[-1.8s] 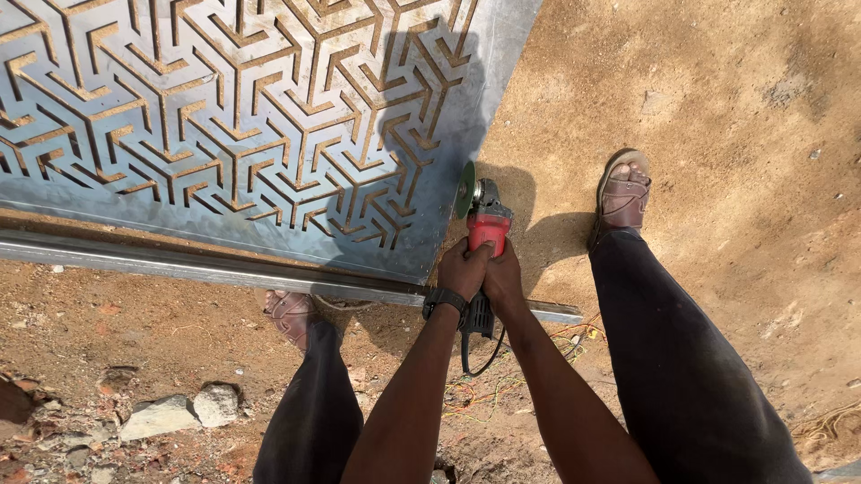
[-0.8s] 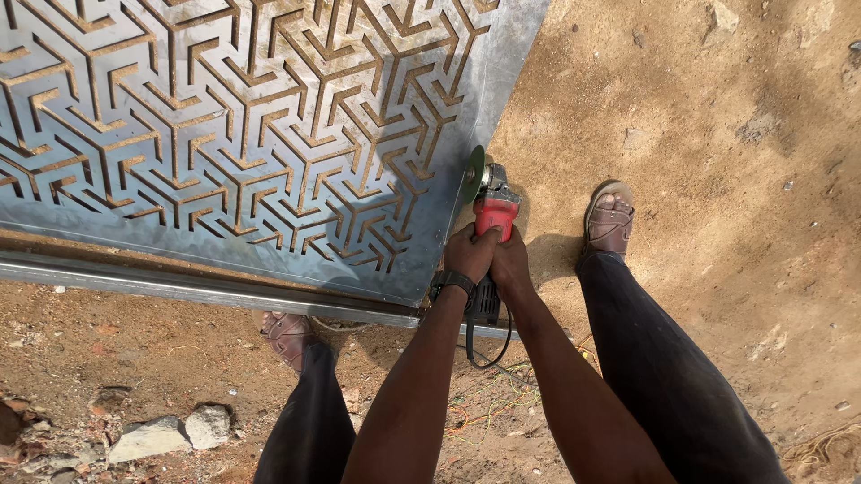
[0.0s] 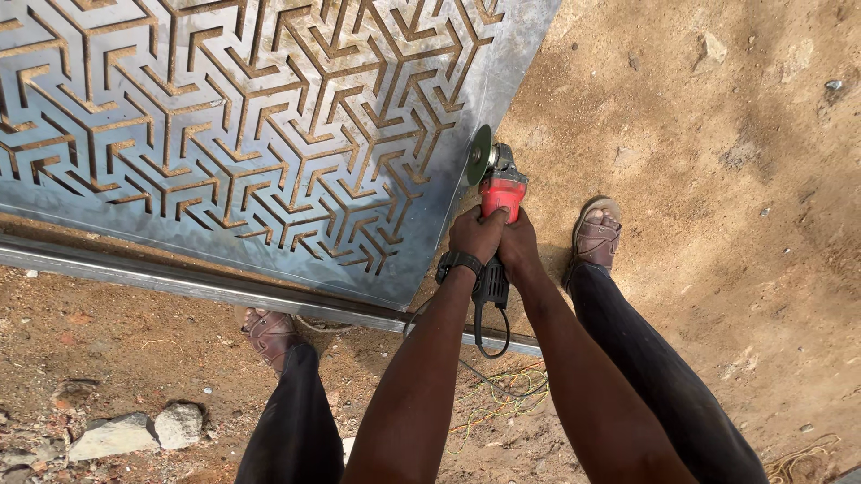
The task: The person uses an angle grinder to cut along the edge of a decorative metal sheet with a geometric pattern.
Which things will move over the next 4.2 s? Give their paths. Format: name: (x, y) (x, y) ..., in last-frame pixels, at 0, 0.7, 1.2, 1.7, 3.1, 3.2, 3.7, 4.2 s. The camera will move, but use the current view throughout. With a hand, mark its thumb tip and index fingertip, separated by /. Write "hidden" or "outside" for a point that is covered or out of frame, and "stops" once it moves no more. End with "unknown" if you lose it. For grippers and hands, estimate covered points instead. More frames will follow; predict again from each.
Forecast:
red and black angle grinder: (502, 199) (504, 189) (506, 177) (512, 163) (531, 109) (532, 107) (534, 93) (533, 73)
left hand: (505, 212)/(494, 212) (508, 202)/(496, 203) (510, 191)/(500, 195) (517, 178)/(505, 184) (536, 125)/(524, 127) (537, 124)/(527, 129) (538, 111)/(526, 120) (538, 91)/(530, 102)
right hand: (488, 213)/(494, 206) (491, 206)/(497, 196) (495, 193)/(500, 186) (502, 179)/(504, 174) (517, 129)/(521, 122) (517, 130)/(522, 122) (522, 116)/(525, 109) (518, 96)/(523, 91)

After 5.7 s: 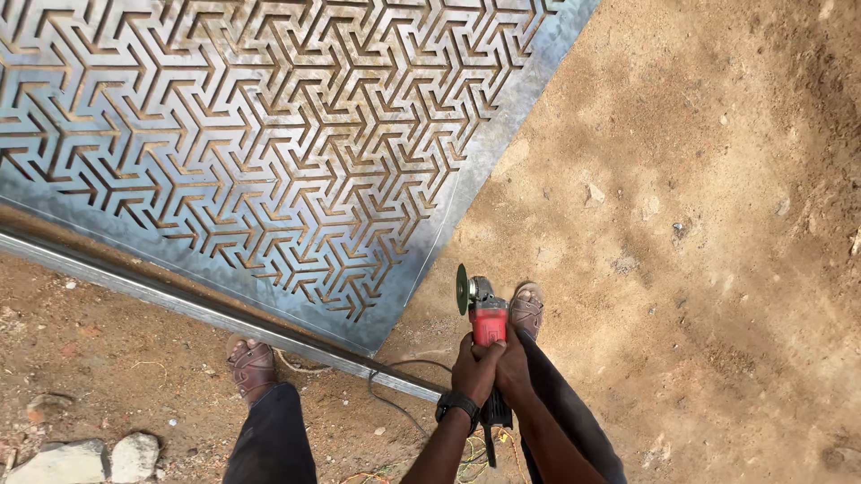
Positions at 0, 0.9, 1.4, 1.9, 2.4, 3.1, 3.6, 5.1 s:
red and black angle grinder: (490, 327) (483, 224) (458, 183) (444, 173) (447, 166) (452, 158) (453, 153) (452, 129)
left hand: (502, 342)/(483, 332) (492, 235)/(474, 236) (462, 194)/(451, 203) (445, 181)/(437, 191) (447, 173)/(440, 183) (450, 162)/(444, 177) (452, 159)/(447, 174) (449, 134)/(445, 151)
right hand: (476, 344)/(487, 323) (473, 238)/(475, 231) (444, 198)/(452, 191) (431, 188)/(439, 182) (433, 184)/(440, 179) (440, 175)/(450, 174) (440, 171)/(451, 167) (443, 153)/(454, 150)

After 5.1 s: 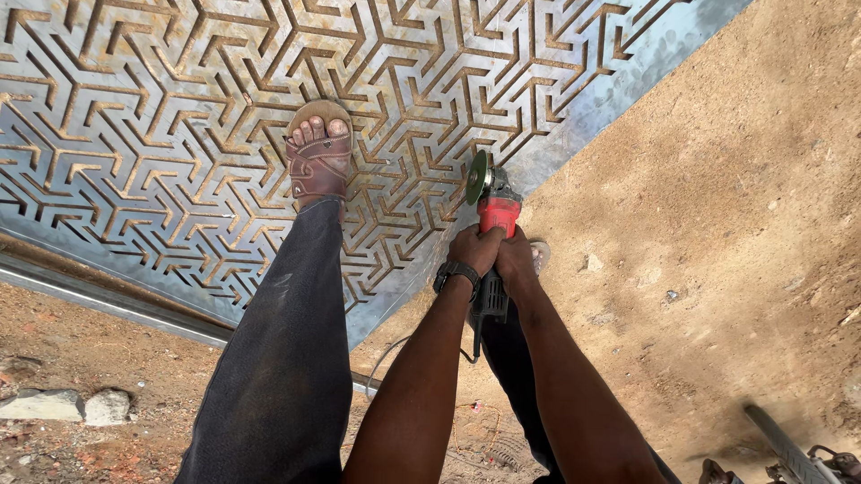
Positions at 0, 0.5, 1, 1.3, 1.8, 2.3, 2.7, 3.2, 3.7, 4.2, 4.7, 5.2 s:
red and black angle grinder: (498, 216) (501, 209) (501, 205) (503, 198) (506, 194) (504, 191) (505, 189) (508, 183) (509, 176) (510, 173) (513, 166) (515, 161)
left hand: (500, 233)/(491, 235) (504, 223)/(496, 229) (505, 219)/(495, 224) (505, 213)/(496, 218) (508, 208)/(498, 213) (507, 206)/(498, 214) (507, 203)/(499, 210) (509, 198)/(501, 206) (510, 193)/(503, 197) (512, 188)/(504, 196) (515, 183)/(509, 190) (518, 174)/(507, 185)
right hand: (487, 233)/(494, 226) (490, 226)/(496, 217) (490, 220)/(497, 214) (491, 213)/(498, 209) (492, 209)/(498, 206) (491, 209)/(498, 202) (495, 205)/(500, 201) (497, 200)/(501, 195) (499, 196)/(505, 189) (499, 192)/(503, 184) (500, 186)/(508, 181) (501, 179)/(509, 173)

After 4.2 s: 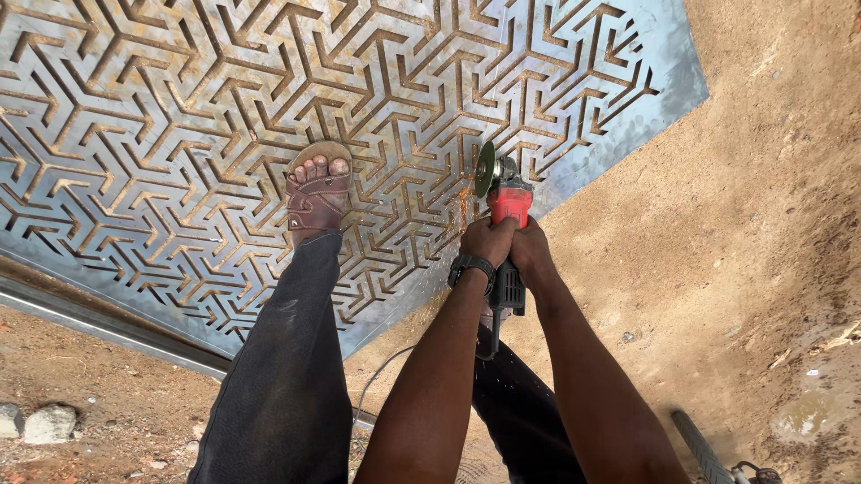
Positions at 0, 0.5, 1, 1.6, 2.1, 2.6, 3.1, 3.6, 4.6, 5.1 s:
red and black angle grinder: (510, 207) (513, 201) (515, 197) (518, 192) (521, 187) (522, 180) (526, 169) (528, 157) (535, 135) (537, 120)
left hand: (513, 221)/(502, 228) (517, 217)/(508, 223) (519, 210)/(506, 218) (523, 207)/(515, 211) (525, 201)/(515, 208) (526, 194)/(517, 201) (529, 182)/(519, 190) (532, 170)/(521, 182) (538, 149)/(530, 161) (540, 135)/(529, 145)
right hand: (499, 224)/(501, 217) (500, 219)/(506, 214) (502, 213)/(508, 207) (506, 208)/(513, 203) (511, 205)/(515, 199) (513, 198)/(517, 192) (512, 189)/(520, 183) (517, 177)/(523, 172) (522, 160)/(529, 152) (523, 146)/(529, 141)

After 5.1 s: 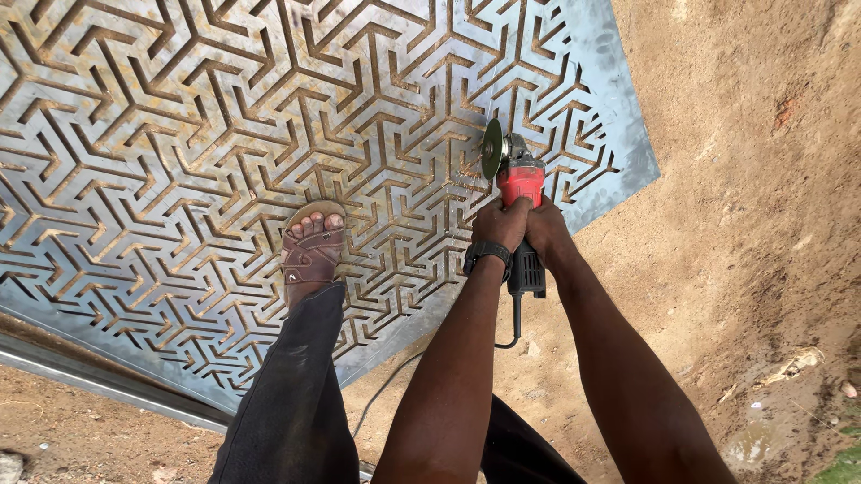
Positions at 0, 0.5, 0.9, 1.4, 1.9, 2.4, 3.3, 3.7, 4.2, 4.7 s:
red and black angle grinder: (522, 187) (523, 184) (522, 182) (522, 180) (527, 173) (528, 167) (529, 164) (529, 160) (528, 171) (526, 163)
left hand: (527, 202)/(515, 207) (527, 200)/(515, 209) (528, 197)/(517, 202) (528, 195)/(518, 204) (531, 187)/(520, 194) (534, 182)/(522, 194) (537, 179)/(524, 190) (536, 176)/(523, 188) (542, 189)/(531, 200) (531, 174)/(522, 180)
right hand: (511, 209)/(514, 203) (512, 205)/(512, 203) (510, 204)/(517, 198) (510, 201)/(518, 194) (512, 193)/(519, 188) (512, 190)/(519, 184) (515, 188)/(521, 186) (514, 182)/(519, 182) (516, 195)/(519, 189) (512, 182)/(519, 173)

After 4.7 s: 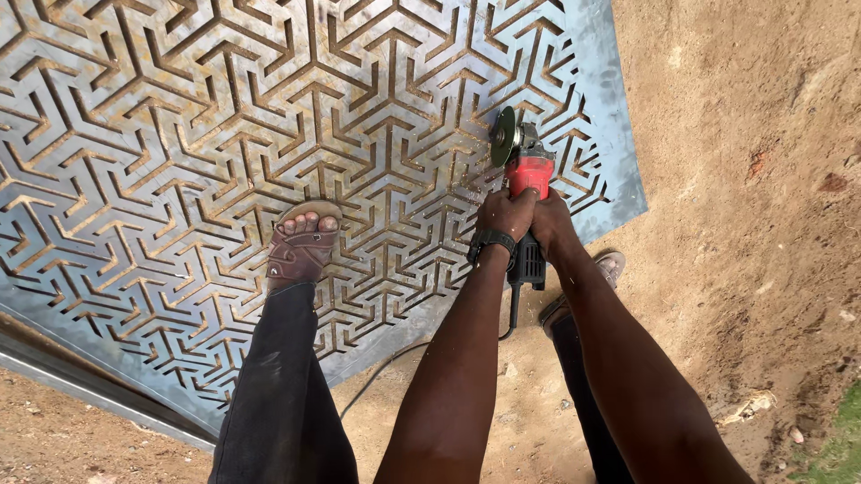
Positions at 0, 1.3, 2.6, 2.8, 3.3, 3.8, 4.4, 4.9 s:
red and black angle grinder: (531, 179) (537, 173) (541, 157) (541, 160) (541, 157) (543, 154) (545, 143) (549, 160)
left hand: (537, 189)/(526, 195) (541, 186)/(529, 197) (546, 175)/(535, 186) (545, 176)/(531, 187) (546, 175)/(534, 185) (545, 170)/(534, 182) (548, 161)/(535, 168) (552, 178)/(537, 183)
right hand: (516, 195)/(523, 188) (520, 191)/(530, 188) (525, 178)/(532, 172) (525, 181)/(531, 175) (522, 180)/(534, 167) (526, 176)/(532, 168) (530, 165)/(537, 158) (531, 178)/(537, 171)

